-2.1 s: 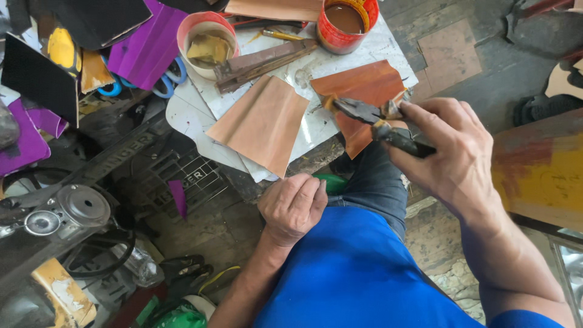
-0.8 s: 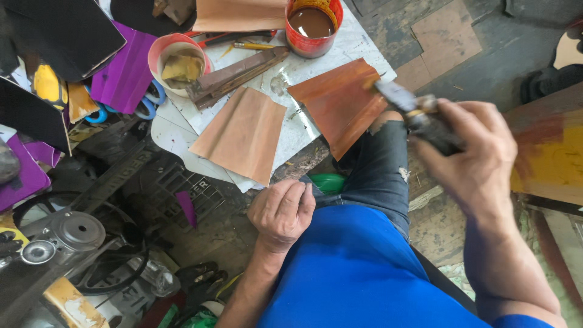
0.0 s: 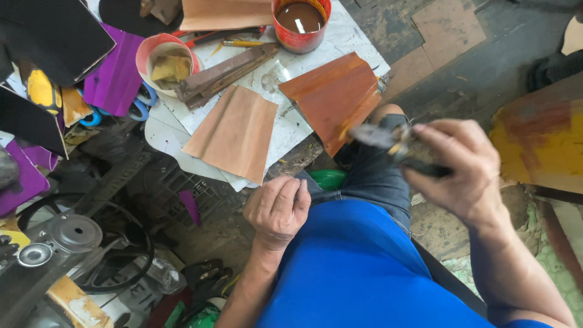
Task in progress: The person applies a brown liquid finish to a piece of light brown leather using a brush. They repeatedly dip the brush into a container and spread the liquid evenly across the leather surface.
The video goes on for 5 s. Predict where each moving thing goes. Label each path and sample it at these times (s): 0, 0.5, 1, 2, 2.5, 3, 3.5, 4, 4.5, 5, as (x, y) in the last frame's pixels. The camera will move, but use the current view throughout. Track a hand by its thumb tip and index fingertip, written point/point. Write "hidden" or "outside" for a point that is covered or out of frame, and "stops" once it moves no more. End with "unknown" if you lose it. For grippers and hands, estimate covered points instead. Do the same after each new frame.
black-handled pliers gripping a small sponge: (397, 144) (393, 142) (394, 133) (378, 145) (440, 93) (424, 106) (402, 126) (410, 130) (420, 127) (394, 69)
right hand: (405, 159)/(420, 124) (406, 155)/(417, 119) (413, 149)/(411, 114) (402, 142)/(390, 129) (462, 97)/(465, 74) (436, 118)/(447, 88) (415, 140)/(425, 103) (425, 140)/(440, 109) (435, 138)/(449, 109) (402, 95)/(415, 60)

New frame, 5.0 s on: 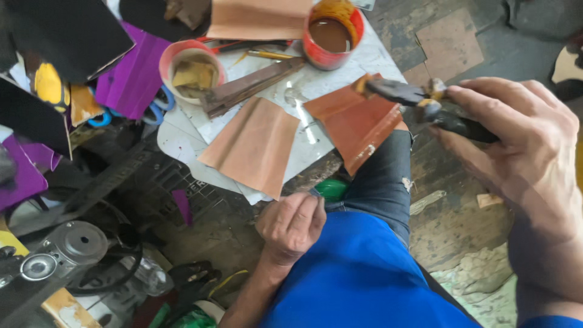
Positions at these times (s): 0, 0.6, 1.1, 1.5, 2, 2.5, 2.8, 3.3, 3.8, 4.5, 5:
black-handled pliers gripping a small sponge: (424, 100) (392, 97) (458, 80) (371, 102) (377, 92) (375, 96) (383, 102) (381, 118) (399, 126) (398, 139) (400, 139)
left hand: (323, 199)/(317, 199) (316, 197)/(312, 199) (317, 198)/(313, 199) (314, 198)/(311, 201) (314, 196)/(313, 199) (327, 198)/(328, 198) (341, 171)/(344, 177) (354, 173)/(347, 170) stops
right hand: (430, 127)/(446, 94) (406, 129)/(410, 86) (470, 99)/(478, 66) (385, 124)/(388, 88) (387, 113)/(395, 84) (381, 119)/(391, 83) (393, 127)/(406, 90) (395, 142)/(398, 100) (413, 155)/(427, 111) (411, 160)/(424, 124) (403, 158)/(424, 127)

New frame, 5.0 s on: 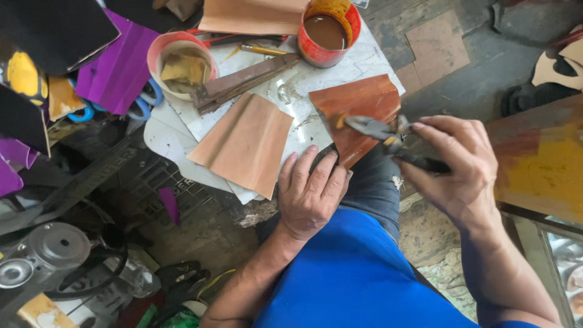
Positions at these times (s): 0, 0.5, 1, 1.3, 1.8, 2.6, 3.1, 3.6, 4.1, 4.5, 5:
black-handled pliers gripping a small sponge: (394, 137) (394, 154) (431, 110) (375, 103) (440, 80) (406, 86) (446, 84) (375, 93) (471, 76) (382, 90) (387, 89)
right hand: (396, 155)/(417, 125) (404, 170)/(425, 142) (434, 132)/(457, 107) (388, 129)/(393, 89) (449, 108)/(464, 69) (417, 106)/(427, 72) (458, 108)/(465, 72) (389, 118)/(396, 79) (479, 105)/(497, 64) (396, 112)/(399, 69) (402, 116)/(409, 75)

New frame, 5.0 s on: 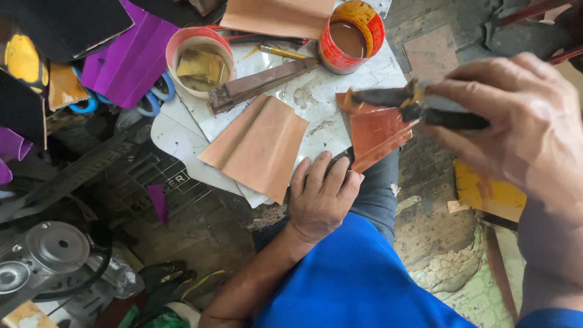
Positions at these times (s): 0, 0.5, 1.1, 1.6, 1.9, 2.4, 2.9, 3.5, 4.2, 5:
black-handled pliers gripping a small sponge: (408, 101) (407, 122) (497, 122) (485, 84) (482, 86) (429, 132) (409, 116) (449, 108) (386, 119) (408, 118)
stained reddish-brown leather piece: (375, 126) (379, 127) (398, 129) (397, 129) (389, 121) (381, 118) stops
left hand: (362, 171)/(352, 176) (362, 173)/(355, 175) (365, 174)/(358, 175) (369, 175)/(364, 178) (381, 178)/(368, 181) (373, 172)/(364, 174) (372, 171)/(361, 172) (371, 171)/(361, 173) (369, 171)/(359, 172) (369, 172)/(357, 171)
right hand: (421, 129)/(431, 89) (417, 148)/(430, 112) (491, 147)/(511, 125) (481, 108)/(469, 95) (469, 120)/(492, 79) (435, 157)/(451, 125) (415, 145)/(435, 108) (452, 138)/(473, 102) (394, 144)/(409, 110) (416, 150)/(430, 114)

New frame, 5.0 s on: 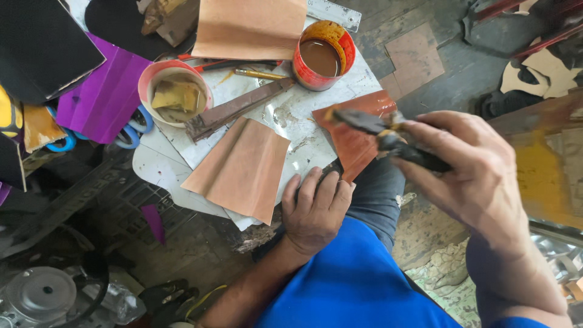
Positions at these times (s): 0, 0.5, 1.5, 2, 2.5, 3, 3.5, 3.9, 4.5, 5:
black-handled pliers gripping a small sponge: (384, 131) (456, 119) (411, 75) (366, 51) (403, 137) (407, 137) (416, 120) (383, 120) (412, 110) (372, 128)
right hand: (396, 161)/(406, 125) (460, 147)/(474, 118) (419, 97)/(439, 59) (388, 64)/(371, 33) (416, 168)/(425, 130) (417, 168)/(429, 130) (425, 146)/(439, 112) (397, 149)/(398, 110) (421, 139)/(435, 99) (384, 148)/(393, 117)

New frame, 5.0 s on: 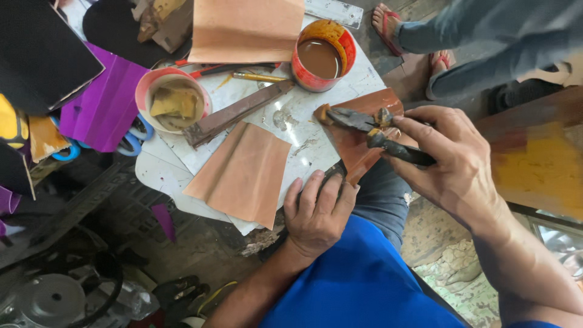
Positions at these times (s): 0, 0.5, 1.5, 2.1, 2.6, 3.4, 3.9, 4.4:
black-handled pliers gripping a small sponge: (373, 129) (464, 112) (409, 123) (412, 147) (429, 141) (403, 155) (436, 145) (393, 171)
right hand: (387, 150)/(395, 118) (466, 139)/(490, 104) (416, 148)/(432, 112) (418, 176)/(441, 140) (427, 167)/(450, 138) (406, 181)/(427, 153) (431, 172)/(458, 148) (396, 193)/(417, 167)

